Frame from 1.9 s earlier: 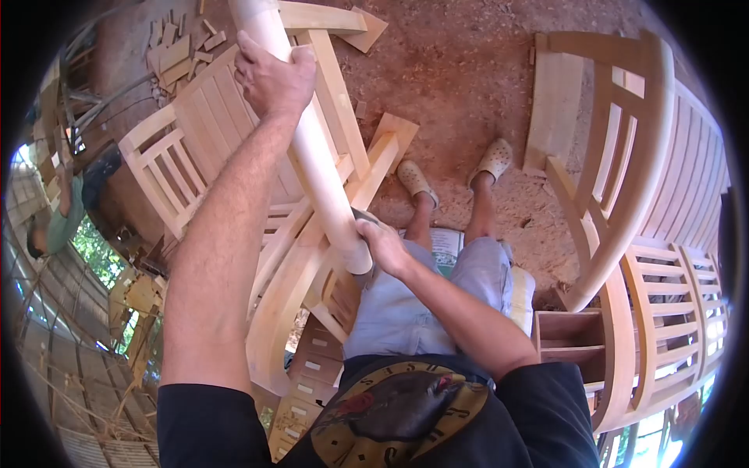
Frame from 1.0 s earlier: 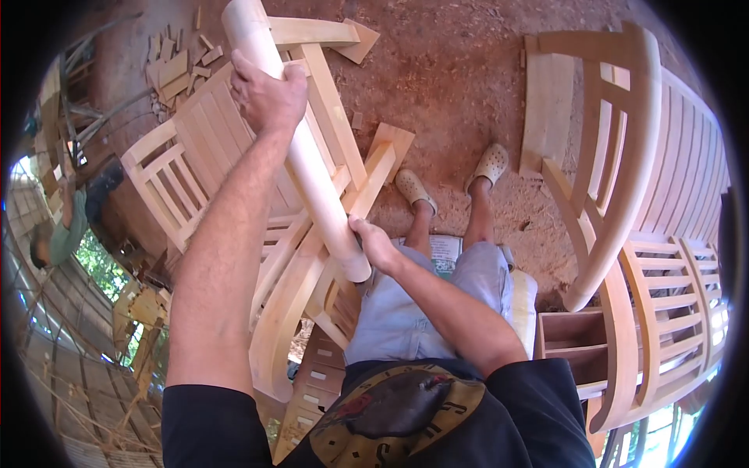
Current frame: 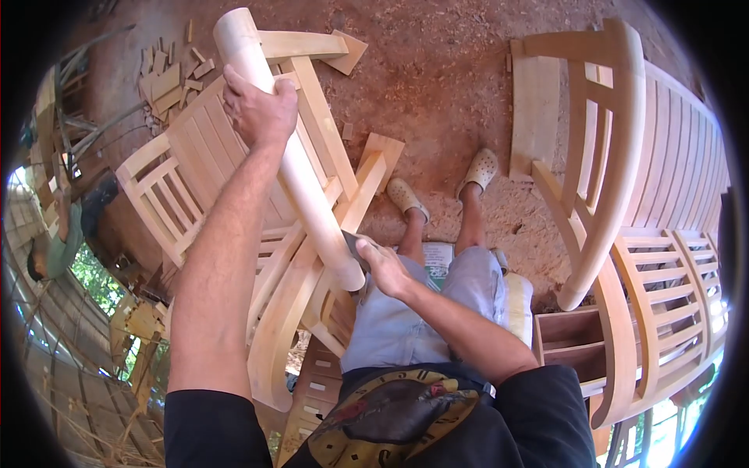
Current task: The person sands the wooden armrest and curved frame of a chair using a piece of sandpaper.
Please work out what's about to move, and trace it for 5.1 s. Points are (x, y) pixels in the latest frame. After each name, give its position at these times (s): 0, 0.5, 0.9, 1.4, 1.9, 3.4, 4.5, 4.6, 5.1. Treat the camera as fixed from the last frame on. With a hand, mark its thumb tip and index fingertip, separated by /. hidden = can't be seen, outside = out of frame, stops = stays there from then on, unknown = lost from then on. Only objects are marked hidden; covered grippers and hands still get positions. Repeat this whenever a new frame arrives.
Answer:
dark folded sandpaper: (352, 243) (350, 240) (347, 236) (347, 238) (354, 246) (320, 175) (344, 234) (316, 169) (301, 136)
left hand: (278, 84)/(224, 69) (278, 85)/(223, 70) (278, 85)/(224, 70) (281, 85)/(224, 71) (278, 82)/(223, 71) (278, 76)/(223, 70) (265, 75)/(225, 71) (264, 72)/(225, 67) (247, 73)/(226, 78)
right hand: (360, 240)/(348, 237) (351, 233)/(341, 231) (348, 232)/(337, 234) (349, 236)/(342, 241) (363, 241)/(342, 245) (324, 173)/(321, 190) (338, 221)/(330, 224) (311, 163)/(311, 177) (306, 141)/(301, 152)

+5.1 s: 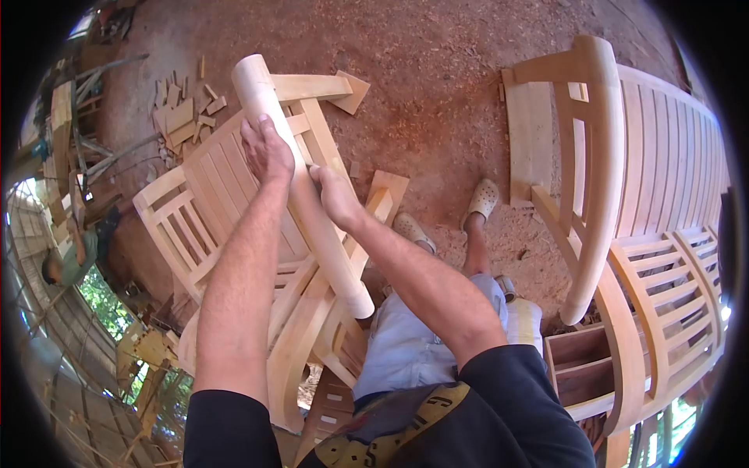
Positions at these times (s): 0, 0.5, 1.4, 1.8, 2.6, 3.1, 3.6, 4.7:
dark folded sandpaper: (312, 175) (296, 142) (327, 203) (333, 209) (296, 133) (301, 144) (306, 157) (335, 218)
right hand: (317, 180)/(312, 190) (301, 138)/(295, 149) (322, 190)/(321, 207) (327, 197)/(317, 203) (297, 123)/(287, 128) (296, 140)/(288, 145) (300, 148)/(296, 155) (329, 205)/(325, 218)

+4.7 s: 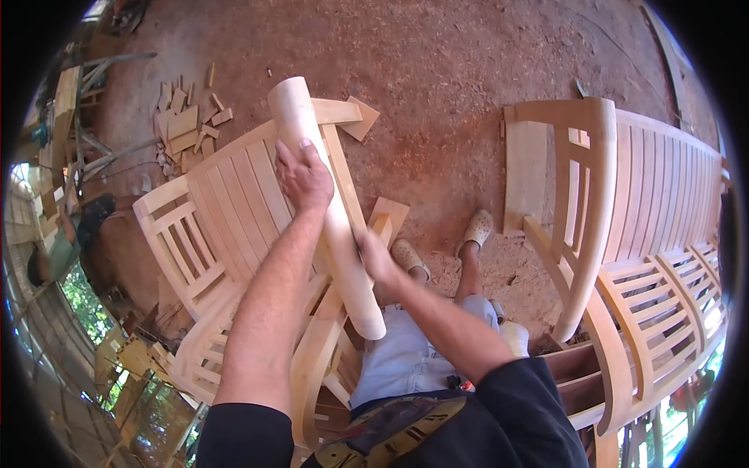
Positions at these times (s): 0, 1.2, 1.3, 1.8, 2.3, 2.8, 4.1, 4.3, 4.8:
dark folded sandpaper: (358, 245) (369, 282) (356, 227) (380, 294) (379, 297) (382, 301) (379, 295) (384, 297) (375, 294)
right hand: (354, 232)/(347, 244) (370, 271)/(360, 283) (354, 219)/(345, 233) (381, 283)/(368, 292) (378, 285)/(374, 282) (384, 296)/(378, 289) (376, 284)/(365, 288) (383, 285)/(369, 290) (372, 280)/(362, 279)

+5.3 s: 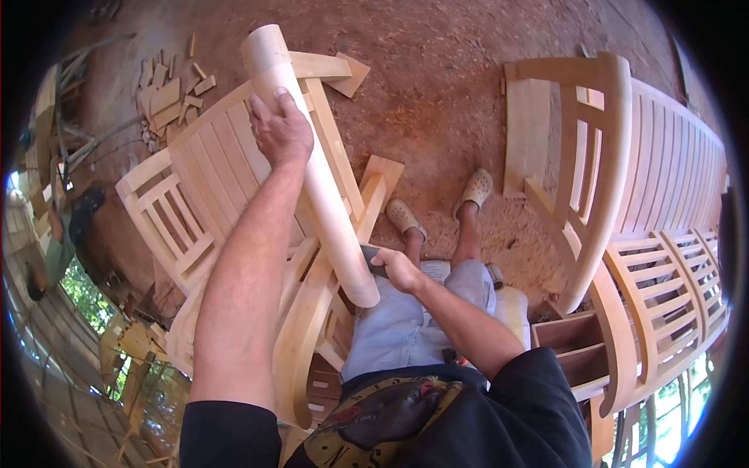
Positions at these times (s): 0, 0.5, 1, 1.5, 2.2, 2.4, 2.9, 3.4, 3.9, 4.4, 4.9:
dark folded sandpaper: (372, 257) (367, 253) (370, 255) (367, 254) (362, 247) (368, 257) (356, 238) (361, 242) (348, 225) (355, 230) (346, 210)
right hand: (369, 258)/(358, 260) (364, 252)/(352, 253) (368, 251)/(359, 260) (367, 253)/(358, 259) (361, 250)/(355, 259) (370, 255)/(365, 264) (356, 241)/(352, 249) (366, 244)/(360, 255) (351, 229)/(346, 240) (358, 233)/(351, 246) (348, 212)/(343, 228)

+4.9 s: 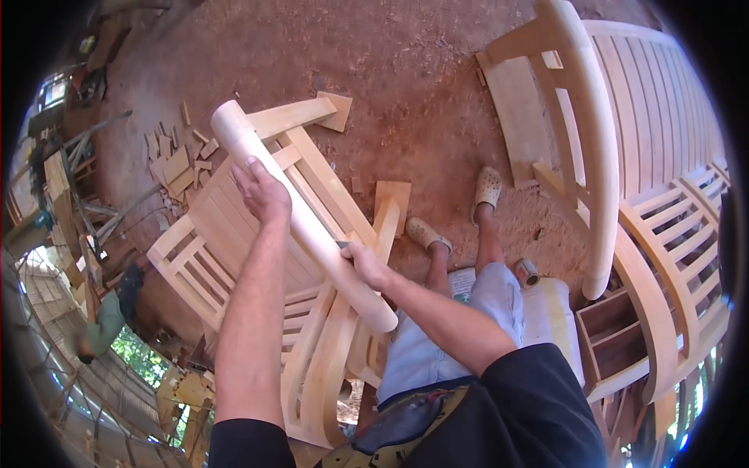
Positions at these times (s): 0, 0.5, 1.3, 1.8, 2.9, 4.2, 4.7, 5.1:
dark folded sandpaper: (344, 247) (351, 253) (329, 229) (335, 235) (323, 216) (302, 188) (292, 171) (279, 156)
right hand: (345, 248)/(345, 263) (350, 252)/(345, 262) (334, 232)/(332, 246) (337, 232)/(339, 246) (325, 210)/(319, 223) (307, 178)/(300, 195) (290, 166)/(283, 179) (281, 153)/(275, 169)

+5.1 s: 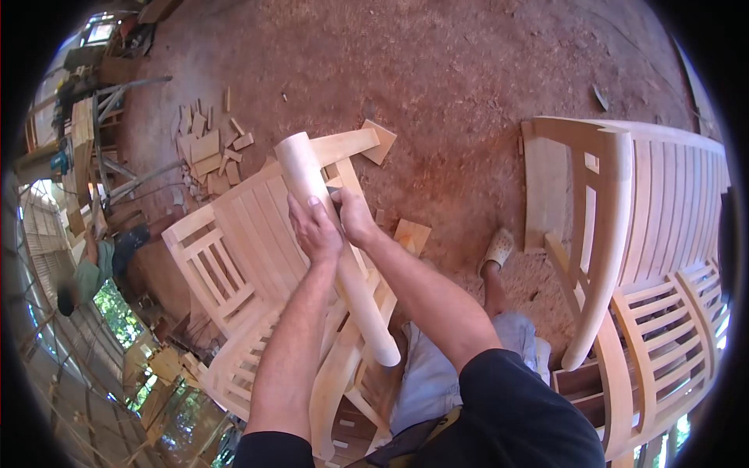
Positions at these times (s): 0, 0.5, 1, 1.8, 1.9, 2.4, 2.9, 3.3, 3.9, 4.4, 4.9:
dark folded sandpaper: (335, 197) (342, 206) (330, 184) (334, 193) (337, 196) (330, 187) (327, 178) (342, 216) (380, 298) (374, 315) (374, 337)
left hand: (314, 198)/(290, 194) (316, 197)/(289, 193) (315, 198)/(290, 193) (316, 198)/(291, 192) (315, 199)/(290, 194) (313, 198)/(292, 193) (313, 197)/(292, 194) (312, 196)/(290, 193) (313, 197)/(289, 193) (328, 232)/(304, 224) (328, 231)/(308, 224)
right hand: (339, 195)/(328, 207) (343, 196)/(331, 206) (328, 184)/(323, 190) (333, 187)/(330, 197) (337, 190)/(330, 200) (331, 192)/(322, 200) (325, 196)/(324, 189) (344, 216)/(332, 205) (381, 308)/(371, 303) (371, 339)/(381, 303) (373, 359)/(381, 327)

